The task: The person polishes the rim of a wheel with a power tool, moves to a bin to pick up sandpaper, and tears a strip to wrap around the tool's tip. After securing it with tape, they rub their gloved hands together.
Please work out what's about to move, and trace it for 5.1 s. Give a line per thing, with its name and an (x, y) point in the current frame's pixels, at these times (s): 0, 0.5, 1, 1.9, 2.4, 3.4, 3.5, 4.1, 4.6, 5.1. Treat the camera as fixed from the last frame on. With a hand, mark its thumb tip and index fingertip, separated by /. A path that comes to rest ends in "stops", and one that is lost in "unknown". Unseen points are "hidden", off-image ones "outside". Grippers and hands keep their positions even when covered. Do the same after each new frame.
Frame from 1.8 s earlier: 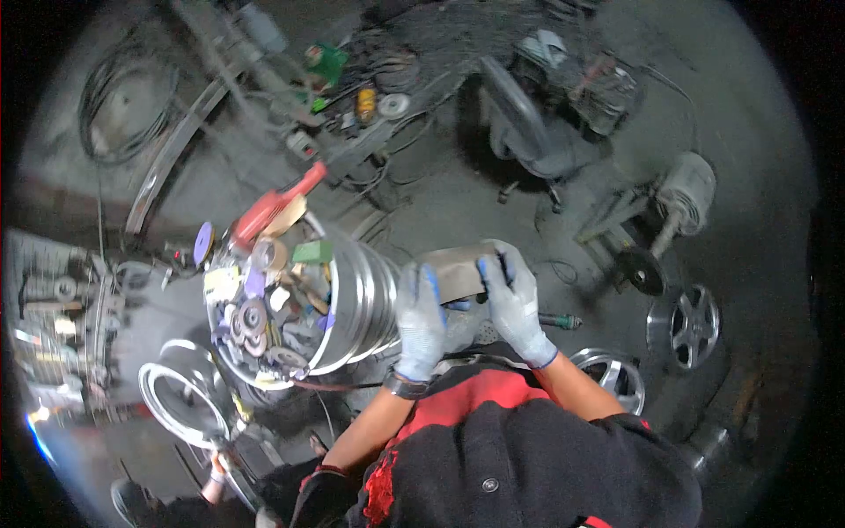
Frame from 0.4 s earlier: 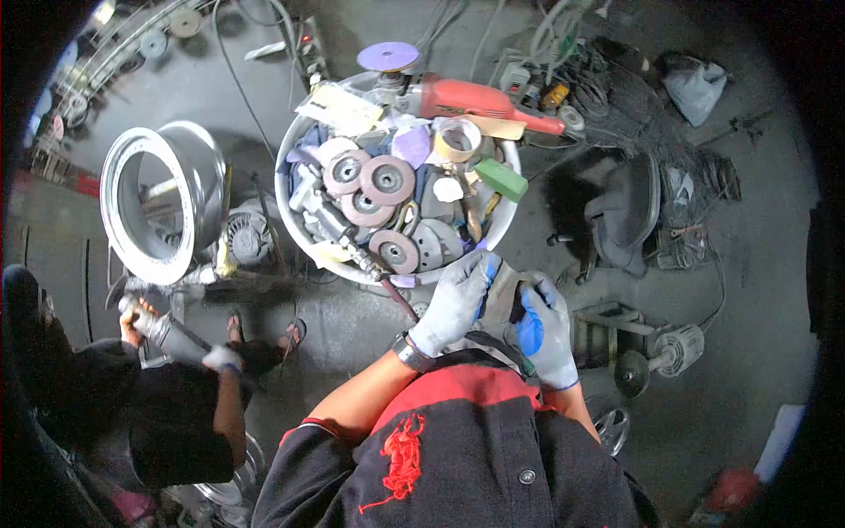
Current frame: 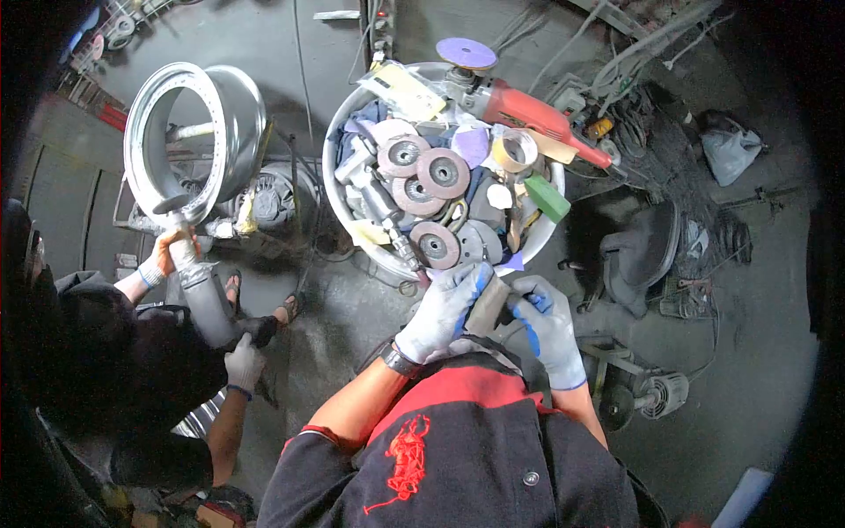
folded sandpaper sheet: (488, 305) (512, 285) (559, 278) (436, 449) (445, 495) (399, 497) (401, 503) (413, 484) (430, 457) (407, 432)
left hand: (485, 267)/(492, 282) (483, 250)/(479, 250) (544, 246)/(539, 251) (410, 464)/(407, 449) (426, 509)/(429, 503) (385, 503)/(372, 493) (390, 511)/(369, 502) (404, 483)/(370, 474) (422, 449)/(394, 432) (397, 434)/(363, 426)
right hand: (516, 301)/(514, 289) (549, 302)/(561, 268) (574, 285)/(569, 275) (488, 414)/(485, 400) (427, 439)/(422, 423) (384, 494)/(379, 484) (388, 502)/(375, 496) (415, 479)/(391, 473) (443, 447)/(423, 437) (412, 202)/(403, 170)

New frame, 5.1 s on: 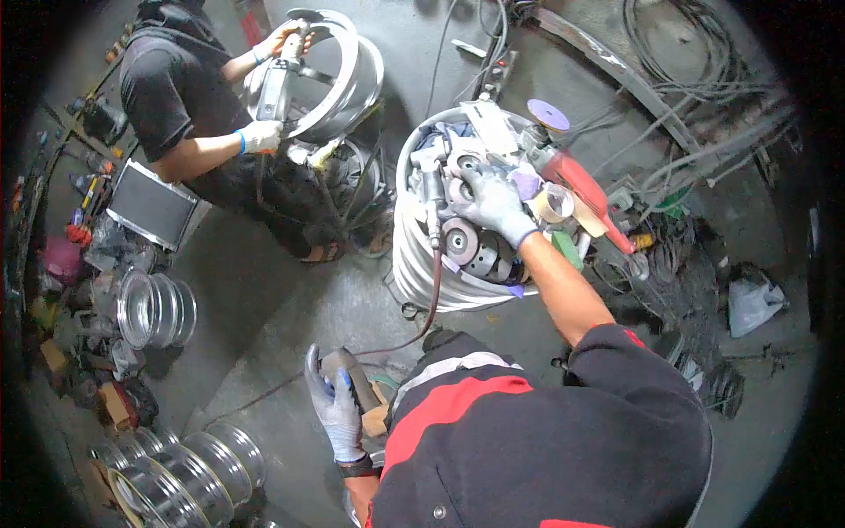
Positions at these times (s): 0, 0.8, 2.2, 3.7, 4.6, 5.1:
folded sandpaper sheet: (350, 374) (357, 357) (342, 409) (402, 424) (466, 523) (446, 478)
yellow masking tape roll: hidden (476, 193) (466, 165) (458, 179) (311, 460) hidden
left hand: (341, 367)/(316, 346) (343, 346)/(319, 331) (328, 404)/(306, 388) (389, 433)/(365, 446) outside/(464, 522) (447, 483)/(443, 480)
right hand: (458, 194)/(463, 171) (491, 203)/(482, 193) (500, 157)/(487, 155) (453, 158)/(444, 145) (297, 473)/(290, 470) (341, 486)/(333, 473)

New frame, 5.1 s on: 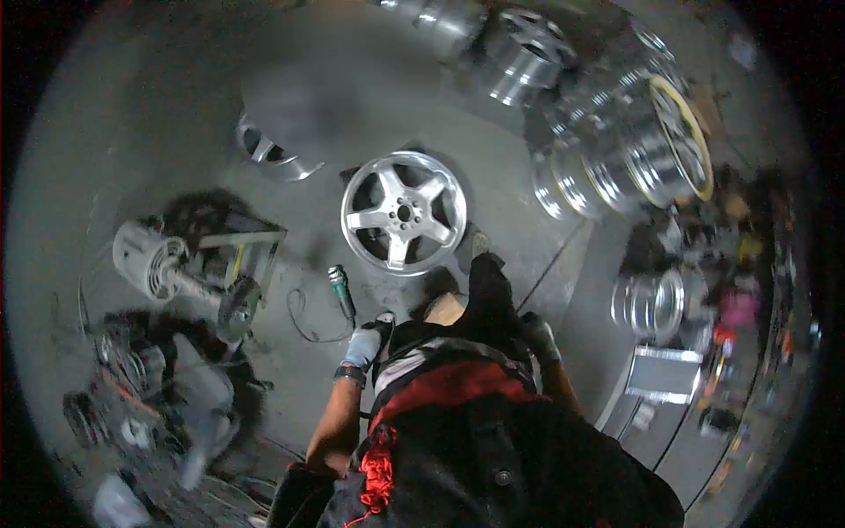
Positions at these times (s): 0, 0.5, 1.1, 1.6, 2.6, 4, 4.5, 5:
folded sandpaper sheet: (384, 330) (403, 281) (424, 226) (455, 219) (506, 210) (503, 241) hidden hidden
yellow masking tape roll: hidden hidden (460, 213) (479, 207) (508, 199) (520, 246) hidden hidden
left hand: (383, 326)/(385, 321) (430, 352)/(428, 349) (410, 231)/(408, 230) (439, 259)/(439, 257) (460, 299)/(458, 294) (387, 269)/(379, 263) (326, 299)/(317, 296) (343, 288)/(329, 290)
right hand: (512, 313)/(518, 319) (554, 271)/(549, 278) (461, 218)/(463, 211) (460, 219)/(460, 216) (516, 210)/(517, 206) (506, 252)/(512, 241) (506, 266)/(508, 261) (540, 268)/(542, 266)

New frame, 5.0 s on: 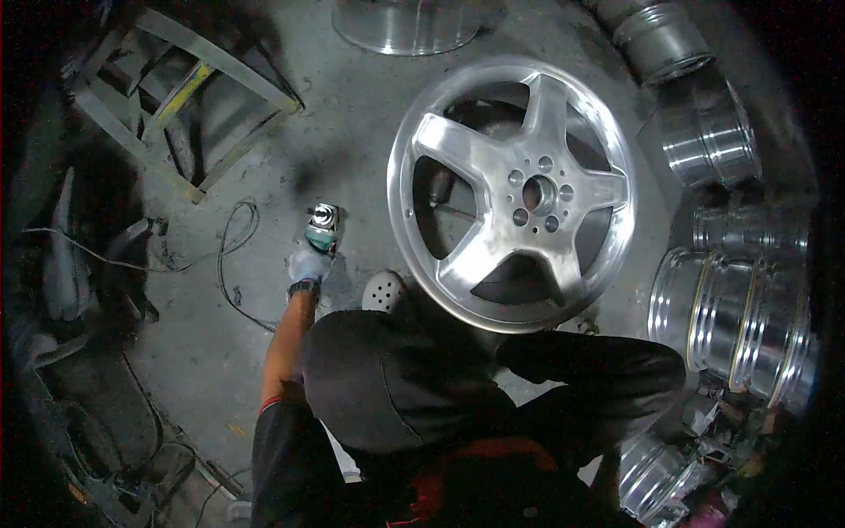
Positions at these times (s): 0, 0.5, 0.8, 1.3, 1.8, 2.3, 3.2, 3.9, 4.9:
green angle grinder: (321, 235) (268, 282) outside outside (449, 500) (457, 501) (467, 499) stops
strip of used yellow tape: hidden (172, 257) hidden (641, 481) (550, 383) (529, 391) (521, 367) (522, 371) (514, 354)
left hand: (330, 250)/(307, 239) (293, 281)/(276, 255) (289, 511)/(221, 461) outside (516, 431)/(516, 397) (483, 408)/(469, 385) (488, 395)/(481, 373) (492, 398)/(483, 373) (489, 389)/(487, 367)
right hand: (622, 403)/(624, 398) (735, 350)/(742, 331) (521, 525)/(534, 525) outside/(431, 511) (429, 504)/(414, 456) (566, 387)/(546, 361) (553, 352)/(535, 349) (554, 354)/(537, 351) (521, 366)/(505, 362)

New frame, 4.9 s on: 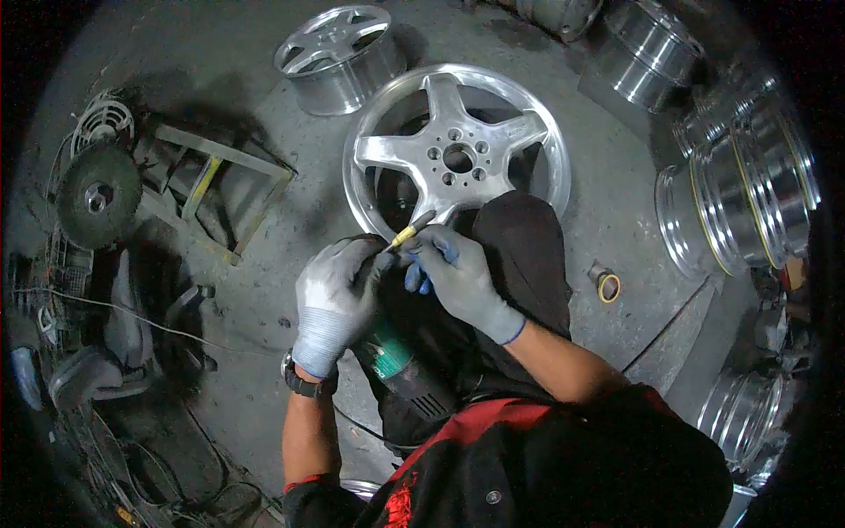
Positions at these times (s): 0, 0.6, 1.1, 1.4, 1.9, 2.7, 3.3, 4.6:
strip of used yellow tape: (404, 235) (403, 236) (402, 239) (404, 237) (408, 235) (417, 241) (438, 267) (499, 301)
left hand: (382, 256)/(376, 241) (382, 259)/(378, 239) (382, 259)/(375, 251) (384, 259)/(374, 247) (390, 257)/(380, 247) (396, 263)/(381, 245) (407, 257)/(386, 247) (424, 274)/(394, 251)
right hand: (412, 242)/(405, 246) (411, 242)/(406, 250) (423, 246)/(411, 249) (418, 247)/(413, 244) (410, 239)/(413, 247) (426, 258)/(420, 259) (454, 300)/(452, 305) (559, 362)/(559, 366)

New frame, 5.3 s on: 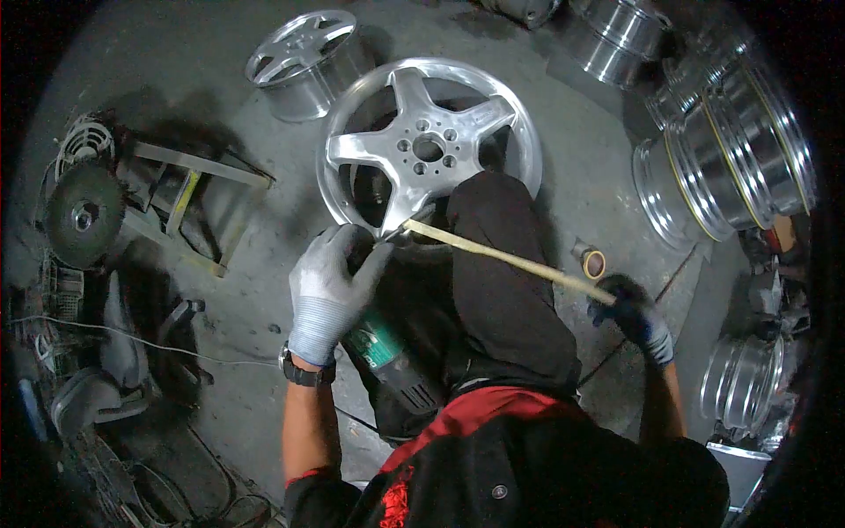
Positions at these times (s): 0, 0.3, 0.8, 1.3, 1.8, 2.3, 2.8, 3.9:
green angle grinder: (380, 348) (376, 349) (381, 347) (385, 344) (377, 349) (366, 356) (409, 342) (419, 394)
strip of used yellow tape: (508, 259) (524, 221) (536, 247) (516, 236) (512, 234) (412, 179) (404, 81) hidden
left hand: (382, 247)/(365, 238) (376, 245)/(362, 236) (377, 244)/(364, 235) (383, 242)/(372, 237) (372, 246)/(363, 237) (390, 252)/(371, 232) (456, 246)/(445, 230) (364, 223)/(368, 190)
right hand: (614, 298)/(601, 291) (671, 222)/(640, 192) (433, 213)/(428, 206) (434, 250)/(434, 258) (417, 202)/(410, 201) (434, 136)/(415, 128) (459, 70)/(433, 42) (371, 162)/(357, 129)

